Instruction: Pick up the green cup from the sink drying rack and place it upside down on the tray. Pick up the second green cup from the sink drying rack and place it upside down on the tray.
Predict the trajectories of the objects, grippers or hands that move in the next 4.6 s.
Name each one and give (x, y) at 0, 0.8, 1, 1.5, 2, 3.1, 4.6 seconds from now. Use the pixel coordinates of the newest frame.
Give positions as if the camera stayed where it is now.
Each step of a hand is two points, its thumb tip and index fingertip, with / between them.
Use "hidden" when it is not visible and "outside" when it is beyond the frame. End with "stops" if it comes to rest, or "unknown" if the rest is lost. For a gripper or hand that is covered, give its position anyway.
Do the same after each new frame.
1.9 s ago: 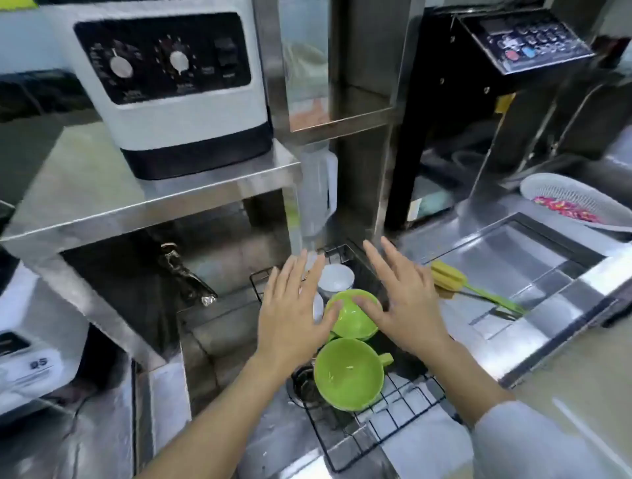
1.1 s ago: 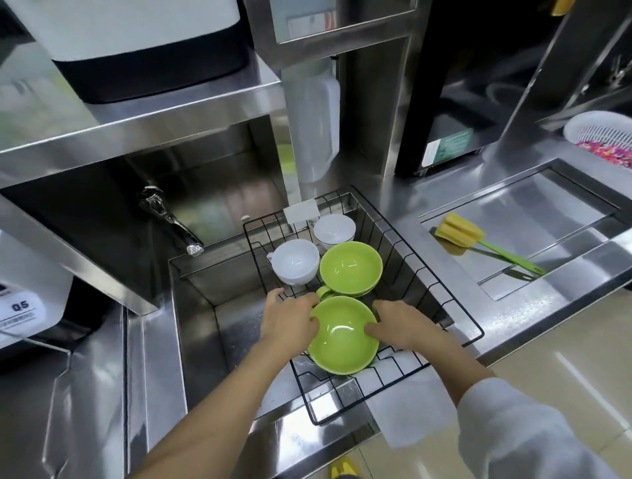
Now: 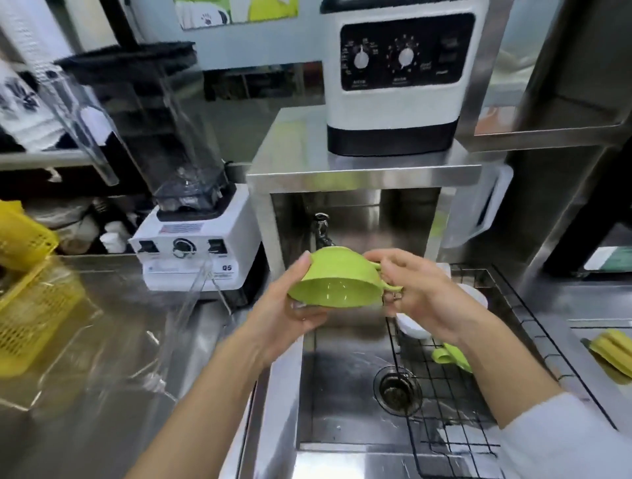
green cup: (337, 278) (60, 297) (60, 304) (58, 290) (53, 281) hidden hidden
green cup: (456, 356) hidden hidden hidden hidden (462, 343) (417, 284)
left hand: (316, 263)/(332, 271) (45, 340)/(82, 259) (40, 327)/(79, 274) (58, 278)/(52, 257) (66, 288)/(39, 256) (456, 326)/(434, 298) (400, 252)/(414, 267)
right hand: (377, 271)/(360, 261) (86, 326)/(97, 271) (68, 328)/(97, 284) (60, 311)/(98, 284) (66, 296)/(86, 258) (455, 325)/(485, 299) (445, 296)/(440, 259)

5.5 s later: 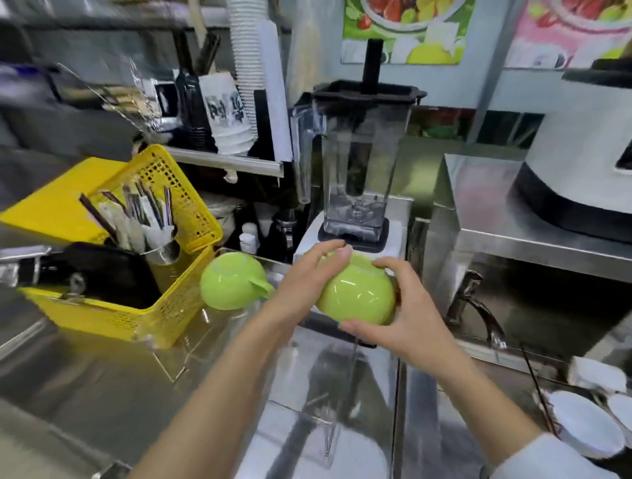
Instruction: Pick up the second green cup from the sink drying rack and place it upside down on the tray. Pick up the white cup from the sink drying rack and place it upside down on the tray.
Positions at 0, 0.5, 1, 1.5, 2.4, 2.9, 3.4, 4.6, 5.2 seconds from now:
green cup: (357, 292) (315, 305) (320, 311) (315, 307) stops
plain white cup: (585, 425) (585, 425) (585, 425) (585, 425) (591, 415) (587, 430) (612, 410) (223, 323) (221, 322)
left hand: (353, 250)/(356, 249) (322, 278)/(322, 267) (314, 278)/(323, 268) (469, 317)/(455, 290) (611, 428)/(569, 384) (602, 404)/(558, 386) (631, 371)/(584, 379) (204, 277)/(200, 295) (203, 299)/(197, 291)
right hand: (340, 328)/(366, 261) (294, 338)/(325, 289) (307, 333)/(324, 283) (453, 346)/(474, 296) (616, 428)/(605, 432) (624, 423)/(592, 424) outside/(621, 393) (190, 362)/(205, 294) (208, 355)/(206, 297)

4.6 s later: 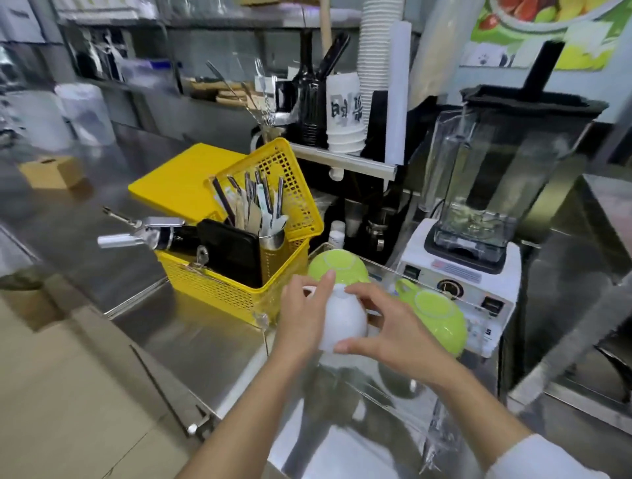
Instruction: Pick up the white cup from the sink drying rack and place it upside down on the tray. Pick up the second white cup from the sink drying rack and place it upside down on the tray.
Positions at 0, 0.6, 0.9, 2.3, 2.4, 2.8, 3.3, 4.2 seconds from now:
plain white cup: (341, 319) (330, 316) (318, 323) stops
white cup with gold handle: hidden hidden hidden outside outside outside outside (431, 375)
left hand: (331, 271)/(324, 288) (325, 292)/(316, 282) (441, 306)/(418, 280) outside outside outside outside (405, 352)/(394, 357)
right hand: (328, 353)/(337, 289) (327, 348)/(327, 290) (427, 343)/(431, 281) outside outside outside outside (432, 417)/(430, 339)

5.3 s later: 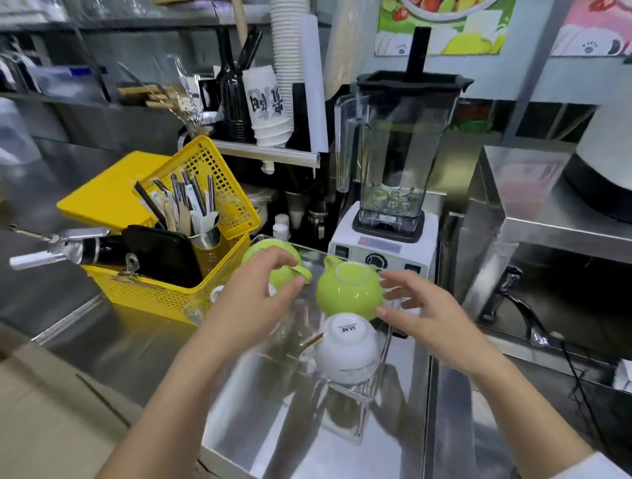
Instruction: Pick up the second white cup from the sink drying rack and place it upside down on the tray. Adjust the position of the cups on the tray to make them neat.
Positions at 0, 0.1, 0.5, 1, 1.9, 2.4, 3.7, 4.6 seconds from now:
green cup: (350, 289) (350, 289) (345, 294) (337, 298) (338, 290) (345, 292) (348, 256) (344, 289)
left hand: (303, 274)/(303, 262) (298, 262)/(298, 253) (267, 231)/(271, 222) (274, 273)/(283, 235) (278, 247)/(287, 219) (328, 258)/(340, 255) (348, 267)/(376, 228) (347, 302)/(373, 259)
right hand: (372, 310)/(371, 275) (358, 299)/(354, 271) (317, 266)/(316, 259) (300, 269)/(308, 268) (316, 252)/(327, 245) (329, 271)/(349, 268) (344, 258)/(370, 218) (374, 286)/(388, 286)

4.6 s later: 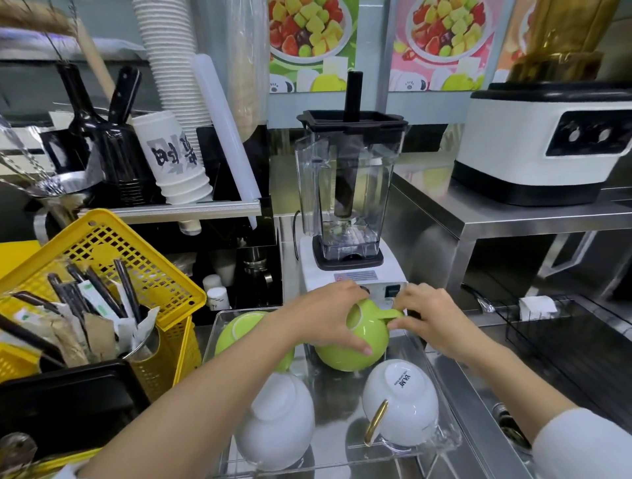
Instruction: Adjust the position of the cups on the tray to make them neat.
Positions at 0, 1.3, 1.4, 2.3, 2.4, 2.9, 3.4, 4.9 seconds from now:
plain white cup: (275, 421) (275, 421) (275, 421) (275, 421) (275, 421) (275, 421) (275, 421) (270, 435)
white cup with gold handle: (400, 402) (403, 405) (404, 406) (396, 400) (397, 399) (396, 411) (393, 411) (379, 409)
left hand: (375, 350)/(370, 294) (381, 420)/(423, 355) (382, 422)/(427, 358) (410, 430)/(380, 362) (414, 433)/(387, 364) (401, 439)/(402, 367) (417, 428)/(396, 359) (298, 433)/(307, 374)
right hand: (383, 321)/(391, 315) (413, 435)/(385, 339) (413, 429)/(387, 339) (395, 438)/(445, 442) (400, 438)/(441, 444) (415, 401)/(414, 396) (416, 386)/(409, 379) (286, 422)/(282, 360)

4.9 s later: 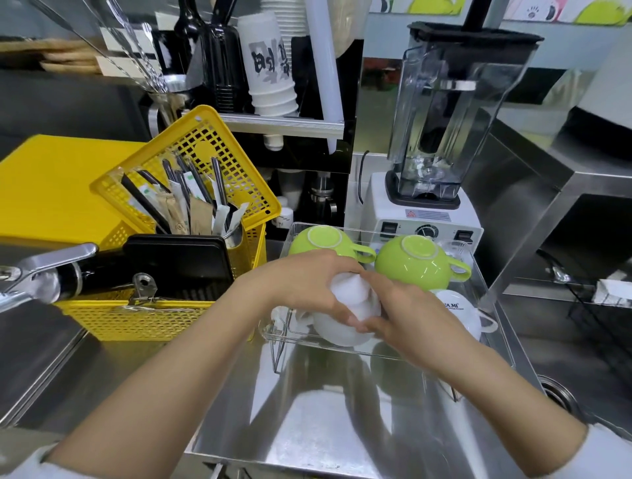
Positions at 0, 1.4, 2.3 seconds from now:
left hand: (364, 322)/(375, 282) (362, 341)/(381, 287) (384, 309)/(372, 262)
right hand: (352, 315)/(354, 266) (392, 320)/(353, 275) (380, 295)/(363, 265)

